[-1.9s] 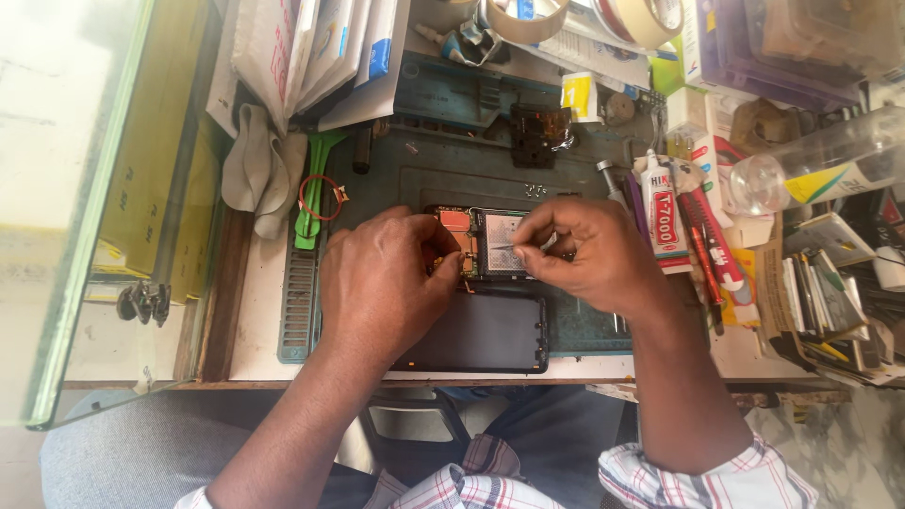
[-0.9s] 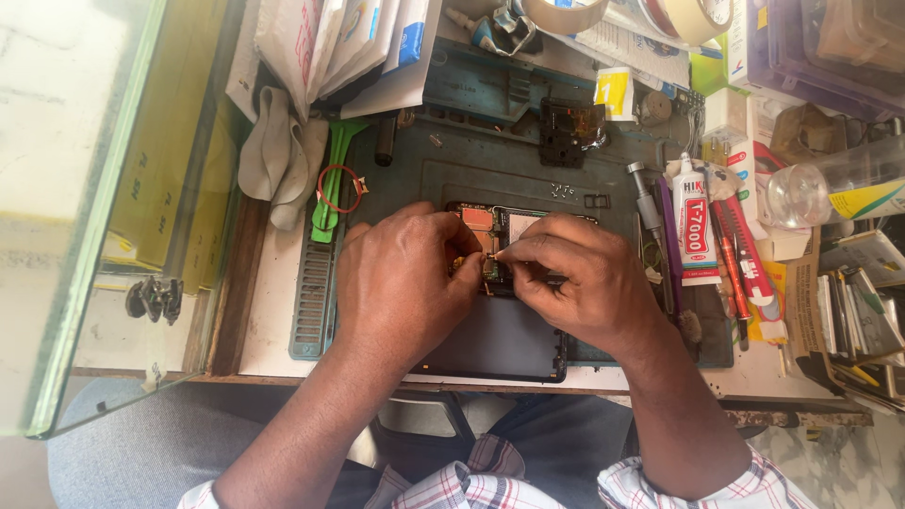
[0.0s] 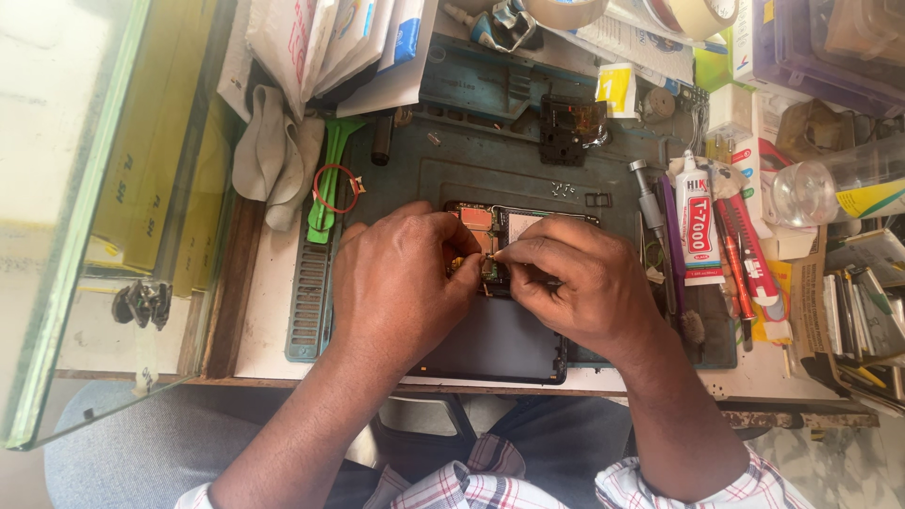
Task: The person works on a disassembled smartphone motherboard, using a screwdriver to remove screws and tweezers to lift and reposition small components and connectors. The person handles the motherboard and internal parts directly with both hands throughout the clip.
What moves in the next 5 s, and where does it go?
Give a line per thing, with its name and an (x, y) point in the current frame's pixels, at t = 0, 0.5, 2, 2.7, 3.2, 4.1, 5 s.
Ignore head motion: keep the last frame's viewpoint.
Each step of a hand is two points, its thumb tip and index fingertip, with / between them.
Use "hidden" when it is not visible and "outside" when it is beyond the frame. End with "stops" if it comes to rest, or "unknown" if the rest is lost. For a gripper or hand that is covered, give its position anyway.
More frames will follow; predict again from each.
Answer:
metal tweezers: (496, 254) (496, 255) (493, 255) (500, 231) (490, 250) stops
right hand: (512, 268)/(509, 251) (512, 271)/(509, 251) (509, 265)/(507, 250) (524, 250)/(513, 235) (498, 259)/(498, 238) (492, 252)/(499, 238) (492, 261)/(501, 244)

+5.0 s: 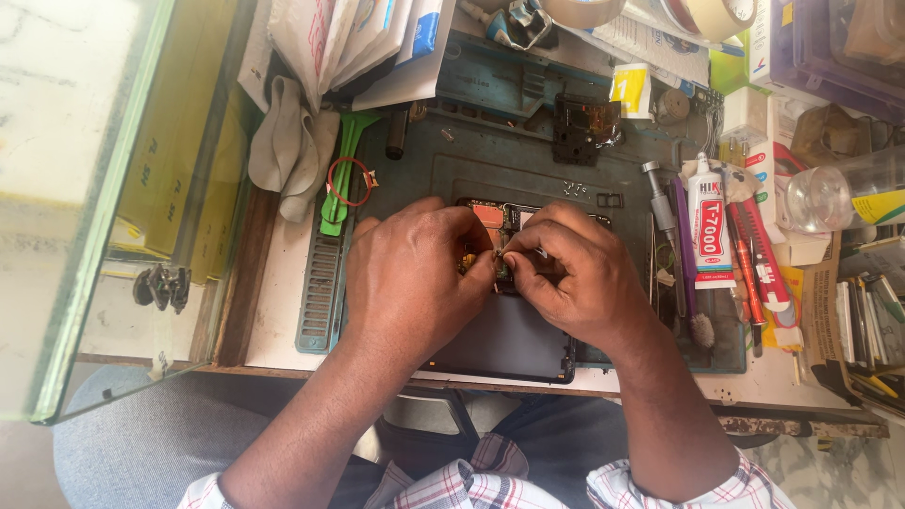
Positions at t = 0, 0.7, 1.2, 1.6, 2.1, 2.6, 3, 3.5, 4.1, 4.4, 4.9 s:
metal tweezers: (506, 252) (528, 251) (517, 249) (516, 242) (538, 251) (540, 254) (542, 256) (544, 256) (543, 251) (540, 253) (547, 231)
left hand: (492, 253)/(471, 249) (493, 257)/(470, 255) (489, 255)/(469, 252) (491, 251)/(477, 242) (514, 262)/(506, 256) (517, 270)/(509, 264) (520, 270)/(508, 261) (519, 261)/(501, 260) (507, 261)/(507, 256) (514, 268)/(509, 261) (500, 259)/(487, 257)
right hand: (509, 260)/(518, 244) (515, 255)/(518, 239) (515, 253)/(511, 241) (518, 248)/(514, 236) (543, 256)/(538, 241) (545, 261)/(540, 246) (544, 263)/(539, 249) (541, 268)/(534, 246) (544, 261)/(542, 243) (541, 262)/(538, 244) (554, 245)/(551, 224)

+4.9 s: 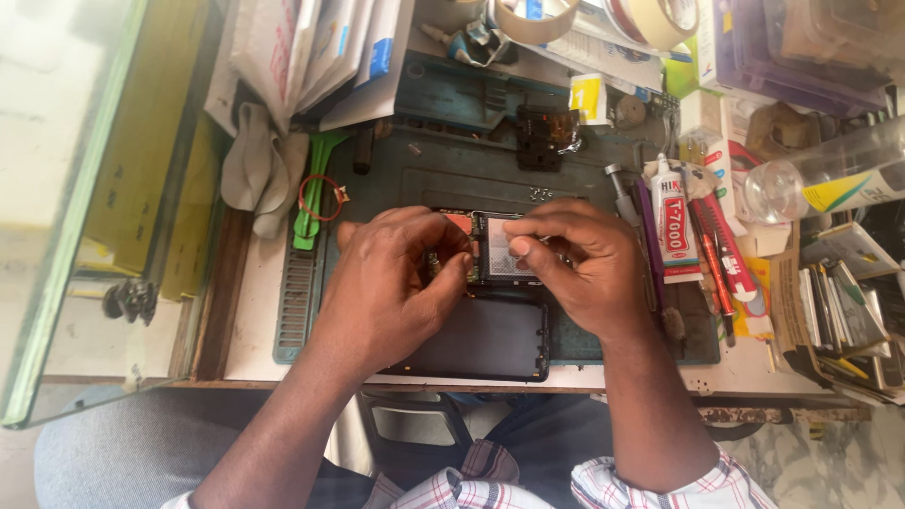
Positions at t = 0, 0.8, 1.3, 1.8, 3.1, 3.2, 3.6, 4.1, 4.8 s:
metal tweezers: (509, 235) (473, 258) (478, 247) (498, 221) (567, 276) (567, 281) (576, 292) (566, 307) (549, 338)
left hand: (462, 263)/(452, 262) (447, 284)/(437, 280) (447, 286)/(437, 284) (457, 286)/(459, 278) (443, 486)/(395, 367) (450, 482)/(407, 382) (494, 425)/(456, 381) (517, 370)/(494, 356) (510, 356)/(491, 346)
right hand: (516, 247)/(513, 228) (493, 272)/(478, 254) (502, 256)/(487, 241) (523, 237)/(510, 218) (573, 282)/(560, 270) (572, 286)/(559, 274) (580, 296)/(568, 284) (576, 313)/(568, 306) (547, 352)/(547, 332)

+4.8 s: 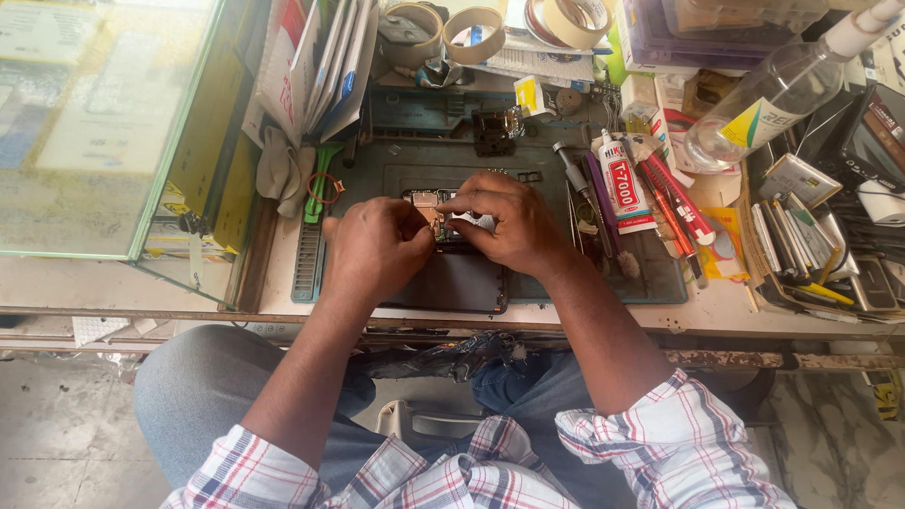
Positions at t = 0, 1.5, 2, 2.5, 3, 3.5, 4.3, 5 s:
black phone back cover: (445, 281) (434, 282) (444, 228) (460, 131) (463, 129) (452, 144) stops
metal tweezers: (447, 213) (516, 149) (555, 135) (584, 130) (582, 125) (566, 124) (530, 198) (514, 206)
left hand: (425, 232)/(417, 234) (387, 325)/(371, 231) (403, 275)/(368, 181) (444, 167)/(409, 97) (434, 163)/(416, 90) (409, 223)/(395, 154) (369, 259)/(354, 164) (350, 262)/(335, 164)
right hand: (452, 228)/(442, 206) (518, 153)/(513, 146) (550, 134)/(547, 127) (576, 127)/(577, 118) (572, 124)/(569, 112) (562, 124)/(557, 105) (513, 199)/(516, 189) (436, 270)/(433, 169)

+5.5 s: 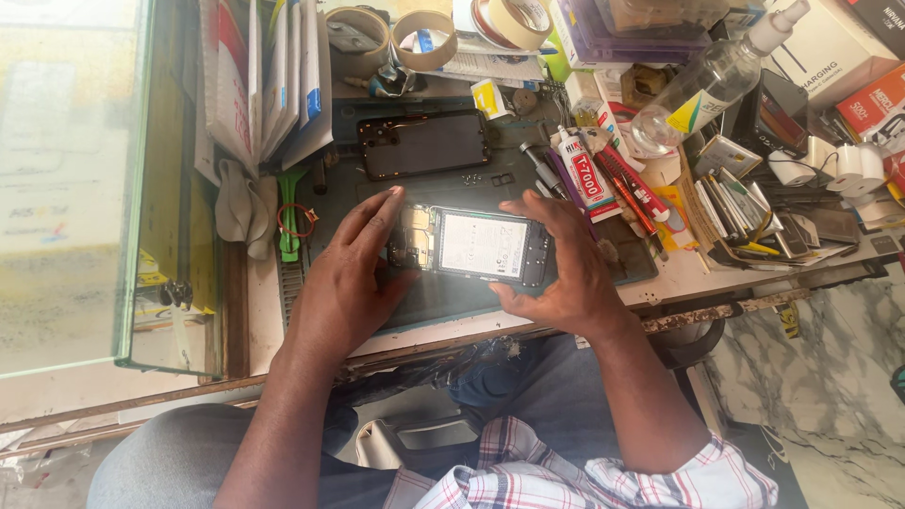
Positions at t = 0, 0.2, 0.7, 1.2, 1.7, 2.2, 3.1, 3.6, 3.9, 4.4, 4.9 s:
opened smartphone body with battery and motherboard: (470, 243) (467, 249) (464, 257) (463, 267) (467, 265) (465, 268) (464, 268) (461, 269) (452, 278) (443, 285) (440, 287)
left hand: (408, 277)/(398, 189) (405, 281)/(397, 191) (410, 288)/(397, 191) (415, 295)/(399, 199) (414, 299)/(402, 206) (416, 298)/(402, 204) (417, 300)/(401, 203) (412, 311)/(406, 203) (416, 321)/(409, 234) (411, 334)/(398, 255) (411, 334)/(395, 252)
right hand: (496, 286)/(531, 197) (493, 293)/(547, 204) (491, 302)/(543, 216) (491, 312)/(536, 229) (523, 297)/(549, 204) (527, 275)/(536, 209) (546, 244)/(531, 208) (519, 253)/(519, 209) (492, 275)/(489, 231) (542, 220)/(543, 190) (534, 188)/(541, 176)

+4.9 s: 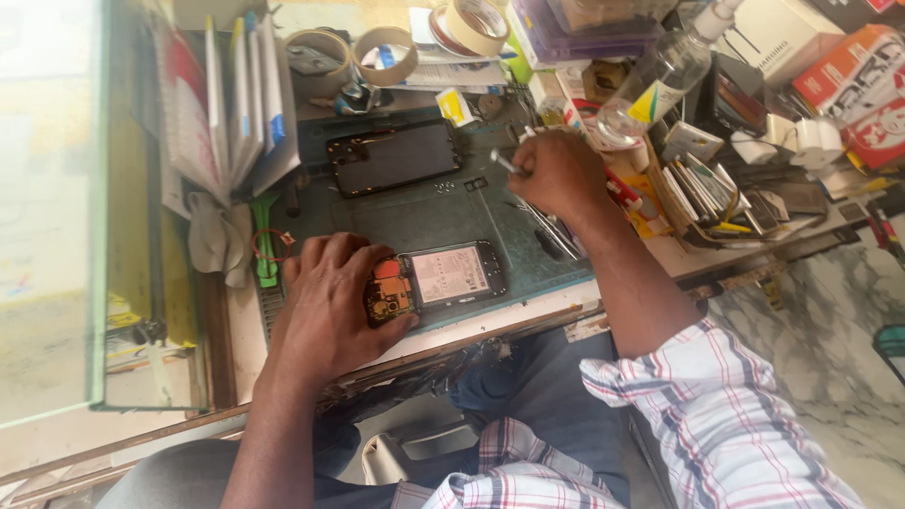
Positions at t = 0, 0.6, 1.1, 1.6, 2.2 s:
gray precision screwdriver: (509, 165) (530, 209) (533, 223) (531, 228) (536, 239)
left hand: (409, 329)/(386, 249) (415, 314)/(380, 242) stops
right hand: (518, 176)/(524, 162) (519, 225)/(544, 171) (514, 243)/(535, 201) (502, 253)/(528, 205) (524, 267)/(536, 214)

